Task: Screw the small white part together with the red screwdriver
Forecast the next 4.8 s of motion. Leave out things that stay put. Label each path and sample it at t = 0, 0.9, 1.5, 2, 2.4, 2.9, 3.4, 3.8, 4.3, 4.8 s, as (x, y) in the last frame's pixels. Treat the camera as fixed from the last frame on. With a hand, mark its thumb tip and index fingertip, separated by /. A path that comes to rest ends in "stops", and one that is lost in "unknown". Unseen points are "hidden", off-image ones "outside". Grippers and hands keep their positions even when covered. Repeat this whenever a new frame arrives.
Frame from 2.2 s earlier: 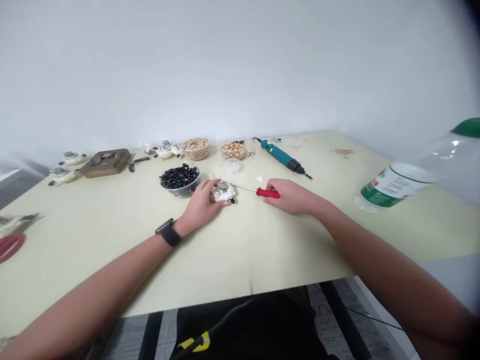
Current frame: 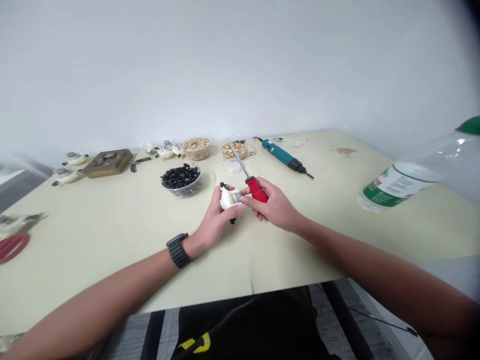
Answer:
red-handled screwdriver: (250, 180) (255, 188) (256, 189) (257, 187) (256, 189) (255, 191) stops
small white plastic assembly: (231, 200) (218, 197) stops
left hand: (244, 203)/(234, 192) (221, 197)/(219, 193) (222, 197)/(221, 193) (218, 193)/(220, 191) (221, 198)/(224, 192) (222, 198)/(222, 194) stops
right hand: (239, 200)/(246, 193) (259, 194)/(256, 193) (260, 195)/(259, 194) (262, 195)/(266, 192) (261, 197)/(264, 194) (259, 198)/(263, 197) (262, 200)/(266, 195) (258, 199)/(259, 199) (258, 199)/(262, 201) (259, 199)/(263, 201)

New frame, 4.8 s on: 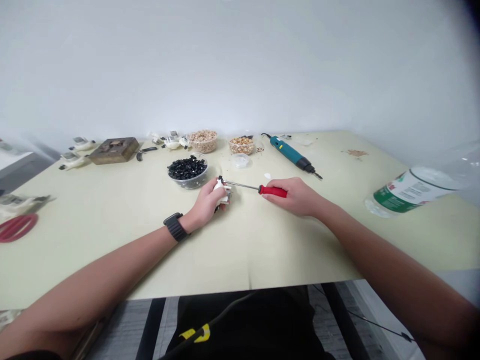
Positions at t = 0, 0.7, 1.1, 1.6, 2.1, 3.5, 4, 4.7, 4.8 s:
red-handled screwdriver: (261, 190) (261, 190) (261, 190) (261, 190) (262, 188) (262, 188) (266, 190) (257, 181) (255, 183)
small white plastic assembly: (222, 193) (222, 193) (222, 193) (222, 193) (222, 193) (224, 193) (225, 195) (240, 200) (243, 197)
left hand: (228, 192)/(227, 190) (230, 191)/(227, 191) (229, 192)/(227, 191) (230, 192)/(228, 190) (230, 191)/(227, 191) (228, 194)/(226, 190) (227, 194)/(229, 192) (250, 210)/(245, 190) (250, 215)/(252, 200)
right hand: (265, 196)/(268, 198) (265, 196)/(269, 198) (264, 195)/(269, 199) (265, 195)/(269, 199) (267, 195)/(271, 193) (267, 194)/(268, 195) (269, 196)/(271, 198) (255, 186)/(254, 193) (254, 184)/(253, 197)

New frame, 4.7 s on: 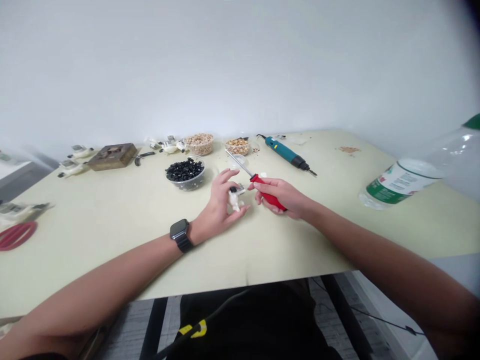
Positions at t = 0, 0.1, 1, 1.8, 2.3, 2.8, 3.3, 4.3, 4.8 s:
red-handled screwdriver: (253, 179) (251, 181) (248, 182) (259, 186) (259, 187) (262, 186) stops
small white plastic assembly: (237, 198) (241, 195) (235, 199) (223, 193) stops
left hand: (247, 207)/(242, 188) (248, 212)/(249, 197) (244, 190)/(239, 191) (229, 185)/(230, 188) (228, 184)/(230, 189) (229, 187)/(229, 190) (237, 203)/(227, 185) (230, 203)/(226, 190) (230, 203)/(226, 190)
right hand: (251, 184)/(251, 191) (250, 182)/(250, 195) (244, 200)/(249, 193) (261, 193)/(261, 192) (262, 196)/(261, 193) (265, 193)/(266, 190) (266, 194)/(268, 190) (268, 193)/(269, 190) (268, 192)/(275, 190)

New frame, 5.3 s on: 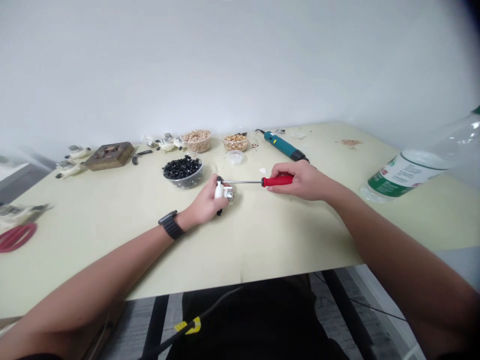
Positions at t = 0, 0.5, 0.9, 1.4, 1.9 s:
red-handled screwdriver: (264, 182) (268, 182) (274, 156) (271, 156) (268, 159)
small white plastic assembly: (223, 192) (225, 192) (221, 192) (131, 139) (143, 163)
left hand: (229, 201)/(224, 189) (228, 202)/(225, 187) (225, 199)/(223, 180) (145, 143)/(121, 133) (154, 161)/(139, 164)
right hand: (270, 189)/(274, 185) (271, 188)/(278, 186) (272, 165)/(280, 167) (270, 164)/(277, 165) (267, 167)/(275, 168)

